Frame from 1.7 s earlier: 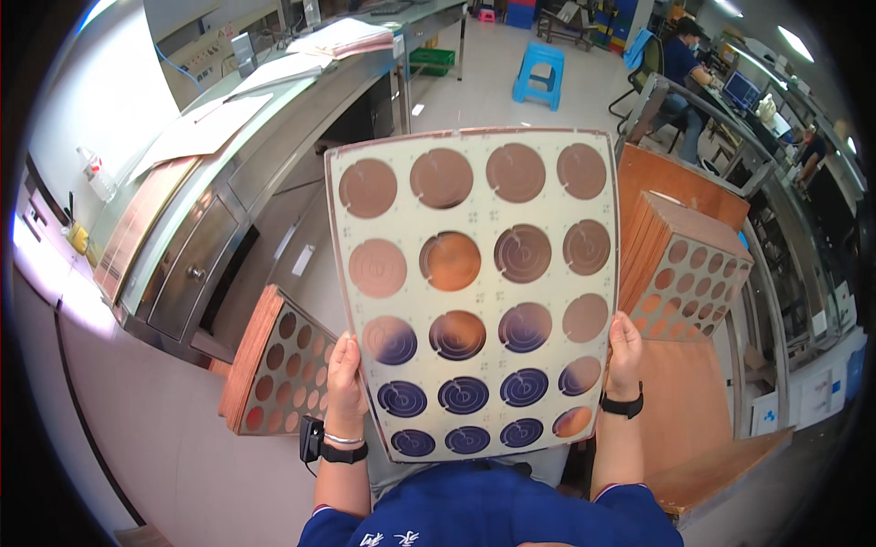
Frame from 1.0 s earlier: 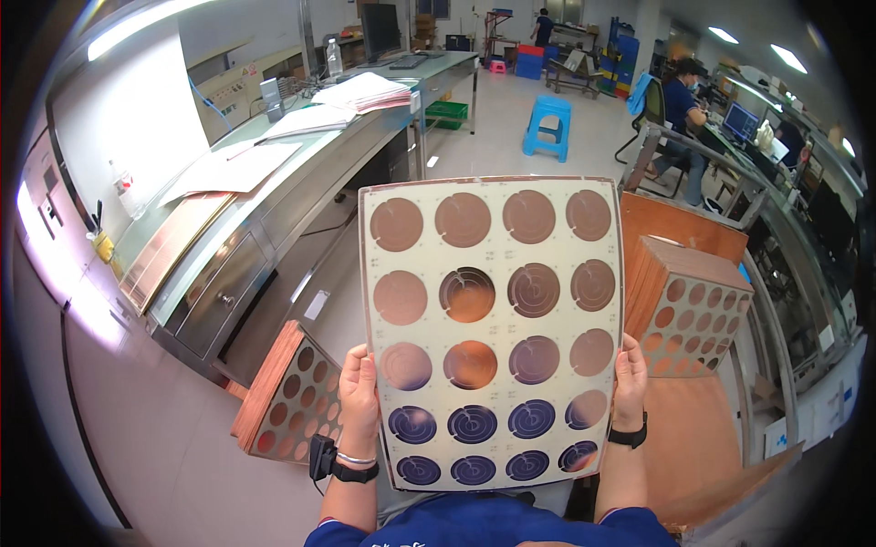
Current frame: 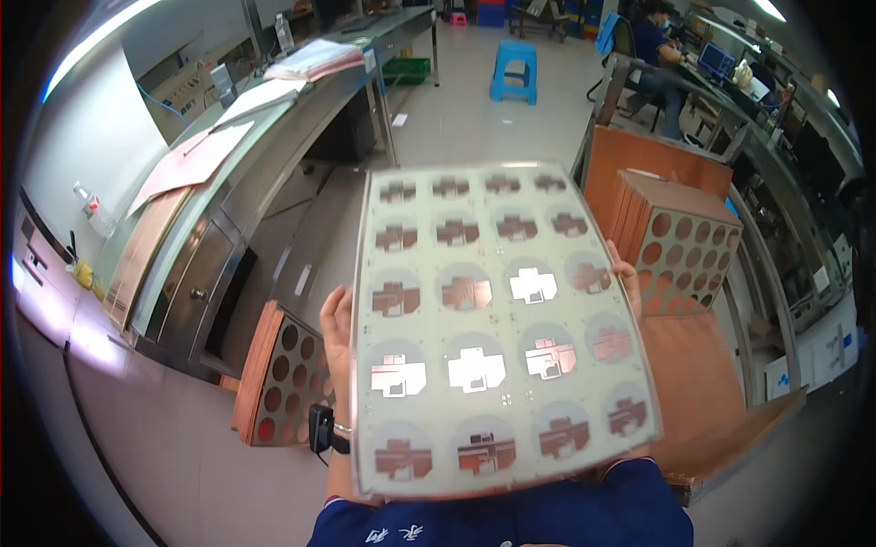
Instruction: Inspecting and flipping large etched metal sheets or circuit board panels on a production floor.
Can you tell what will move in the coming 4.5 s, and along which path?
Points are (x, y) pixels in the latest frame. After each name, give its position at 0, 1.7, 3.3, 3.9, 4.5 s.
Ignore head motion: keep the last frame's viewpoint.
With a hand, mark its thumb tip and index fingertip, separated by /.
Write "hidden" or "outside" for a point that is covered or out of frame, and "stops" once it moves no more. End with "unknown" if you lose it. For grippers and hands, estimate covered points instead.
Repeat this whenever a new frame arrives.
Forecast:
pale green circuit panel with copper circles: (493, 317) (475, 304) (474, 295) (456, 311) (448, 314)
left hand: (366, 317)/(359, 299) (368, 350)/(373, 329) (347, 366)/(354, 350) (325, 371)/(336, 368) (328, 376)/(331, 368)
right hand: (610, 274)/(612, 264) (598, 293)/(594, 263) (651, 311)/(638, 298) (628, 322)/(623, 312) (635, 322)/(624, 321)

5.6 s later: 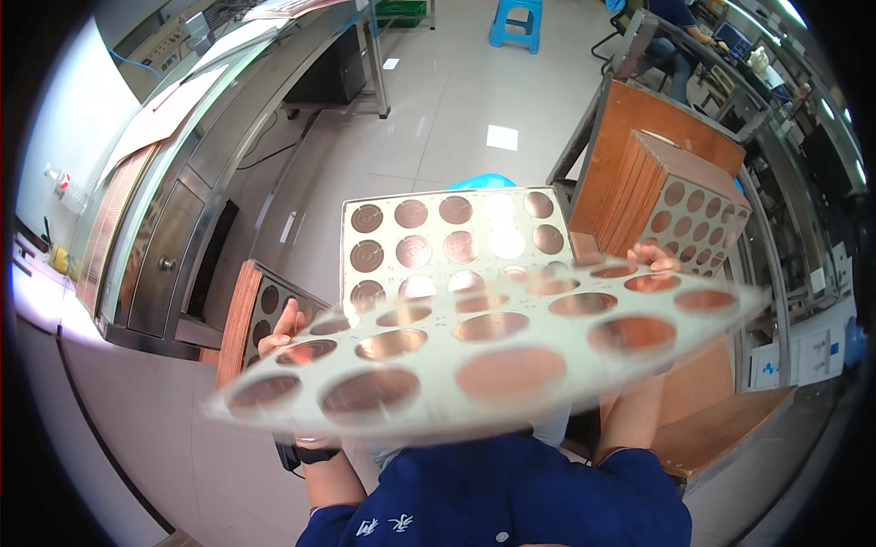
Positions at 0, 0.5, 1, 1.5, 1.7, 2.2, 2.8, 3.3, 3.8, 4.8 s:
pale green circuit panel with copper circles: (486, 345) (512, 300) (530, 276) (643, 218) (694, 252) (694, 321) (694, 231) stops
pale green circuit panel with copper circles: (457, 249) (457, 249) (457, 249) (457, 249) (457, 249) (457, 249) (457, 249) (457, 249) (472, 265) (492, 273)
left hand: (290, 342)/(286, 323) (327, 341)/(321, 320) (377, 327)/(383, 303) (468, 324)/(474, 291) (461, 327)/(474, 307) (427, 322)/(438, 310) (419, 321)/(424, 307) (345, 309)/(349, 298) (331, 327)/(333, 320) (316, 335)/(318, 307)
right hand: (645, 282)/(651, 252) (648, 285)/(626, 259) (627, 299)/(608, 277) (654, 323)/(657, 297) (712, 345)/(721, 327) (717, 344)/(724, 337) (616, 241)/(649, 235) (605, 267)/(620, 247) (557, 302)/(564, 279) (631, 294)/(614, 278)

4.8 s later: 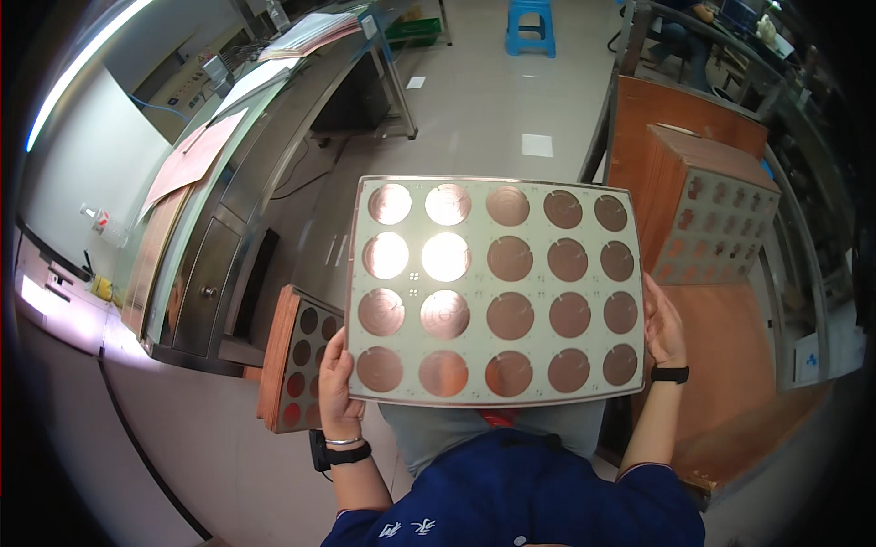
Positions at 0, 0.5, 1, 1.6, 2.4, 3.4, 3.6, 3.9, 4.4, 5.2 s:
pale green circuit panel with copper circles: (504, 287) (459, 239) (486, 271) (499, 283) (501, 225) (474, 328) (468, 311) (485, 348) (492, 357) (462, 278)
left hand: (348, 353)/(351, 328) (378, 346)/(389, 314) (386, 330)/(399, 310) (385, 325)/(402, 308) (401, 349)/(409, 321) (333, 358)/(343, 350) (322, 361)/(324, 349) (314, 362)/(314, 354) (323, 365)/(320, 361) (369, 356)/(375, 336)
right hand: (658, 295)/(641, 280) (598, 307)/(587, 287) (664, 288)/(633, 275) (642, 298)/(617, 296) (609, 299)/(603, 274) (647, 308)/(636, 300) (654, 304)/(647, 292) (664, 289)/(662, 281) (660, 270)/(616, 265) (623, 281)/(601, 270)

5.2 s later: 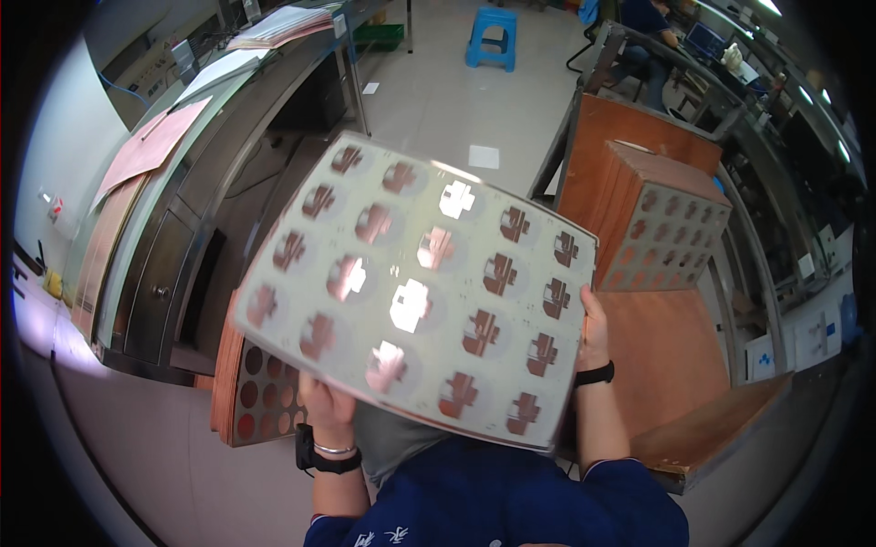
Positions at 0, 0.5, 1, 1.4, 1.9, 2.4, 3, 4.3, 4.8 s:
pale green circuit panel with copper circles: (424, 280) (423, 232) (407, 217) (426, 224) (649, 196) (690, 331) (672, 238) stops
pale green circuit panel with copper circles: (443, 281) (443, 281) (443, 281) (443, 281) (443, 281) (443, 281) (443, 281) (428, 281) (412, 268)
left hand: (327, 360)/(332, 339) (374, 360)/(357, 321) (374, 369)/(360, 329) (369, 356)/(359, 316) (387, 340)/(392, 313) (389, 345)/(397, 326) unknown
right hand: (581, 286)/(558, 276) (547, 340)/(536, 303) (539, 357)/(526, 327) (522, 371)/(507, 337) (622, 323)/(620, 298) (650, 335)/(650, 330) (609, 250)/(639, 245) (548, 272)/(530, 269) (601, 282)/(581, 266)

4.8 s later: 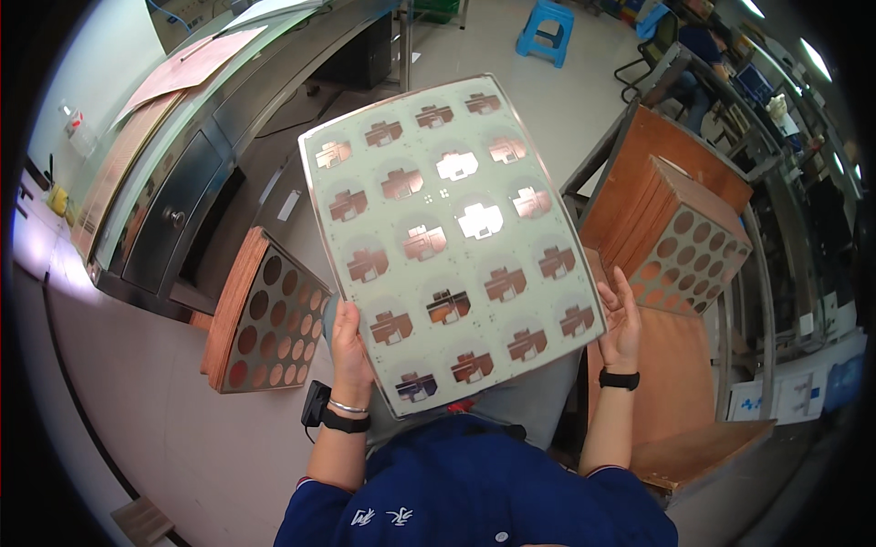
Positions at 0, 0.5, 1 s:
pale green circuit panel with copper circles: (449, 239) (477, 269) (491, 233)
left hand: (351, 304)/(363, 282) (355, 319)/(373, 297) (331, 268)/(335, 253)
right hand: (630, 291)/(612, 272) (608, 261)/(584, 251) (647, 259)/(638, 234)

